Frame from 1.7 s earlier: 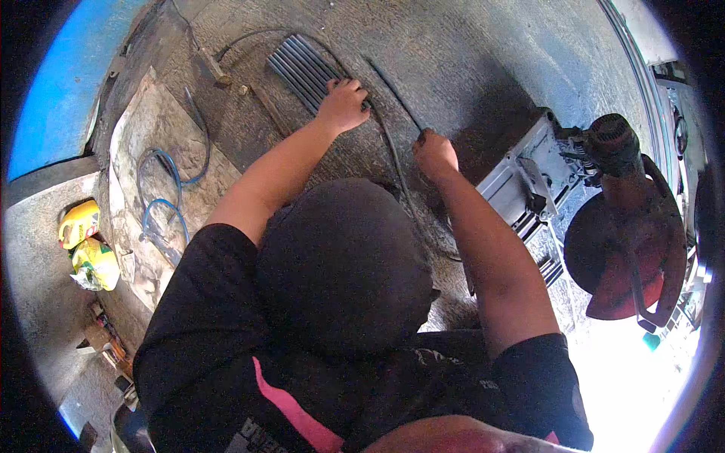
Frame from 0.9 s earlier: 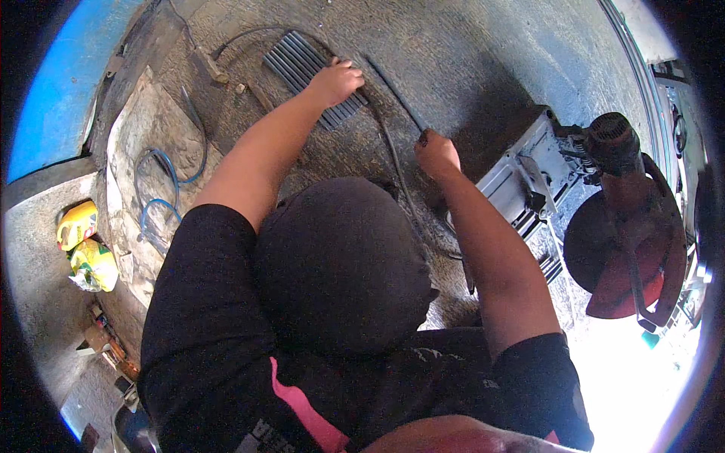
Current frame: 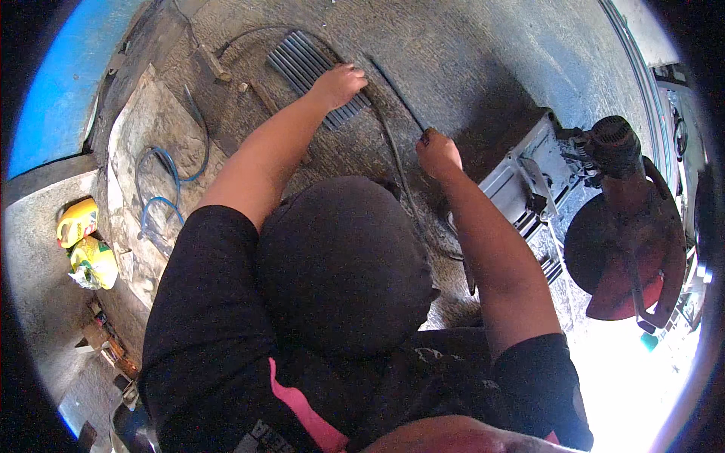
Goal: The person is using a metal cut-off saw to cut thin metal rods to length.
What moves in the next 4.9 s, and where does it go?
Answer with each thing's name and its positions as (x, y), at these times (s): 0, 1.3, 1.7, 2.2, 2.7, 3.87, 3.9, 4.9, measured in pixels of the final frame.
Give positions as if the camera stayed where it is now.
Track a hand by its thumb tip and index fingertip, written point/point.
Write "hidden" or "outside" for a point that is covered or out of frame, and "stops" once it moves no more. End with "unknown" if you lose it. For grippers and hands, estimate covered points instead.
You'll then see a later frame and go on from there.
short metal rod: (399, 96) (391, 91) (403, 90) (461, 76) (580, 125) (553, 127) (553, 127) (545, 122)
vise screw with T-handle: hidden hidden hidden (520, 252) (506, 252) (502, 249) (501, 248) (496, 247)
left hand: (351, 89)/(357, 86) (382, 88)/(378, 93) (389, 69)/(390, 77) (451, 40)/(449, 49) (609, 91)/(592, 89) (581, 101)/(559, 96) (580, 100)/(559, 96) (571, 100)/(550, 97)
right hand: (418, 143)/(428, 140) (416, 132)/(419, 128) (436, 115)/(433, 107) (464, 173)/(471, 158) (475, 258)/(492, 255) (467, 254)/(469, 256) (472, 254)/(474, 257) (464, 254)/(472, 259)

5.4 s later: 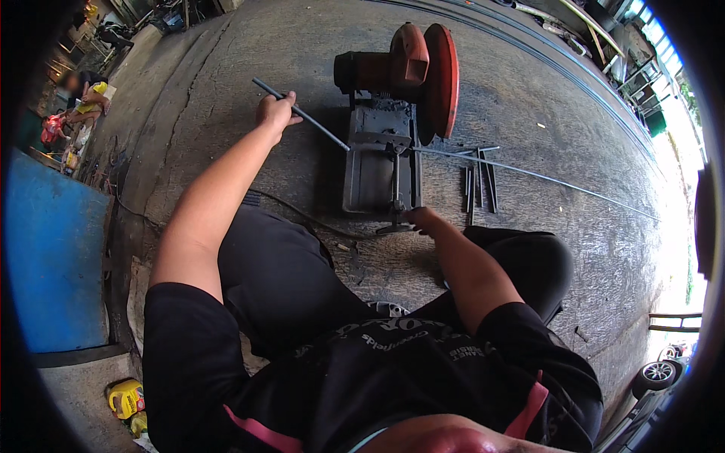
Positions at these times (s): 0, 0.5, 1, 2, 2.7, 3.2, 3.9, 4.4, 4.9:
short metal rod: (301, 113) (302, 115) (302, 114) (304, 115) (305, 114) (306, 113) (319, 116) (323, 120) (347, 142)
left hand: (293, 91)/(291, 101) (294, 93)/(293, 103) (293, 92)/(293, 103) (298, 93)/(296, 102) (298, 92)/(296, 101) (300, 92)/(298, 102) (312, 95)/(313, 105) (313, 99)/(309, 108) (332, 133)/(333, 138)
right hand: (400, 213)/(408, 220) (389, 227)/(396, 220) (389, 223)/(397, 222) (389, 238)/(396, 226) (383, 219)/(393, 220) (377, 185)/(382, 181) (385, 160)/(390, 151) (372, 157)/(366, 157) (367, 140)/(360, 143)

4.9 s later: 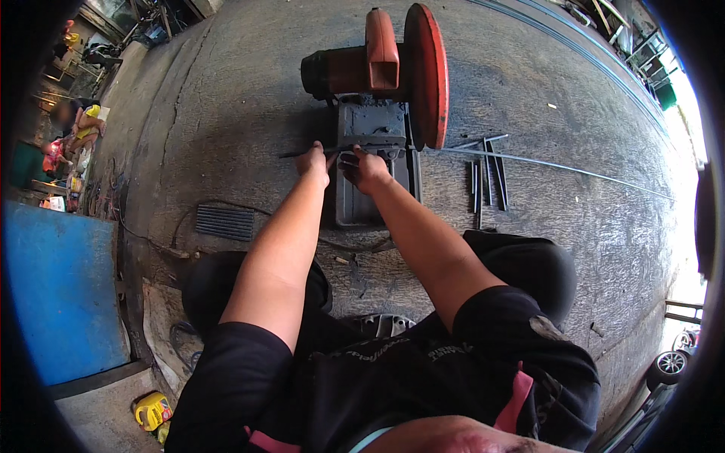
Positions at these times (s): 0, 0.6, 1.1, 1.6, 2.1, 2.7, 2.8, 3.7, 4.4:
short metal rod: (334, 149) (356, 154) (363, 154) (362, 158) (365, 159) stops
left hand: (317, 142)/(319, 146) (341, 147)/(342, 151) (352, 149)/(355, 156) (349, 158)/(351, 161) (350, 158)/(349, 165) (347, 159)/(349, 166) (348, 159)/(351, 166) (350, 157)/(351, 164) (330, 161)/(332, 158)
right hand: (355, 145)/(348, 149) (369, 172)/(364, 174) (446, 185)/(443, 187) (454, 150)/(452, 155) (464, 148)/(464, 148) (448, 157)/(448, 151) (443, 154)/(442, 147) (468, 153)/(462, 153) (452, 154)/(443, 150)

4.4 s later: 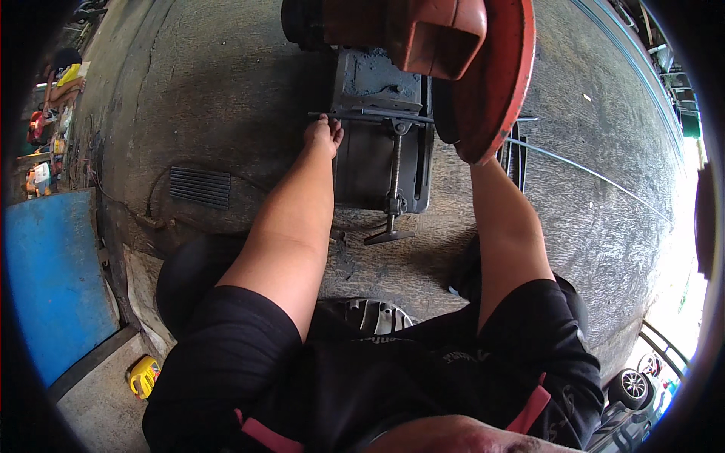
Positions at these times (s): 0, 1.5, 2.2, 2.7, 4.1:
right hand: (470, 126)/(460, 119) (457, 137)/(457, 128) (449, 136)/(449, 125) stops

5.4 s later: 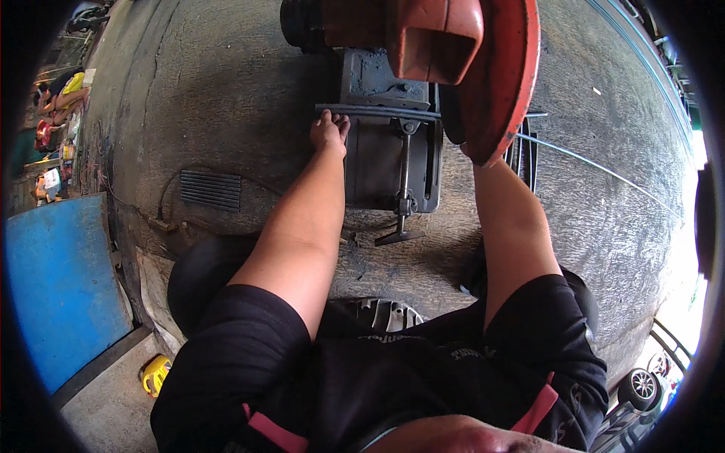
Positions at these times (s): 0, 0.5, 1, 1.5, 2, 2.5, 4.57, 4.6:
long thin metal rod: hidden hidden (567, 152) (566, 152) (567, 153) (567, 153) (598, 189) (598, 189)
red cut-off saw: (436, 41) (436, 41) (436, 41) (436, 41) (436, 41) (436, 41) (424, 64) (423, 71)

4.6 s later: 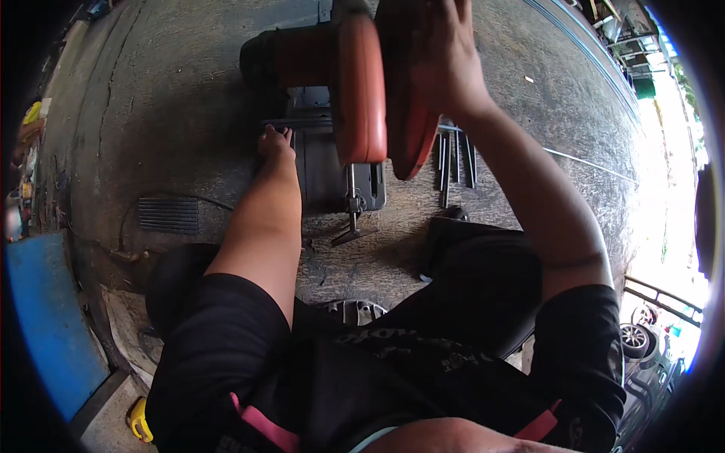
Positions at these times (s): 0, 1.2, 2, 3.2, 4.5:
red cut-off saw: (360, 75) (350, 109) stops
left hand: (268, 125)/(269, 128) (272, 121)/(272, 122) (275, 124)/(278, 125) (280, 124)/(281, 125) (277, 119)/(284, 124)
right hand: (418, 37)/outside (403, 136)/(383, 112) (400, 129)/(384, 113) (400, 129)/(383, 113) (404, 135)/(384, 117)

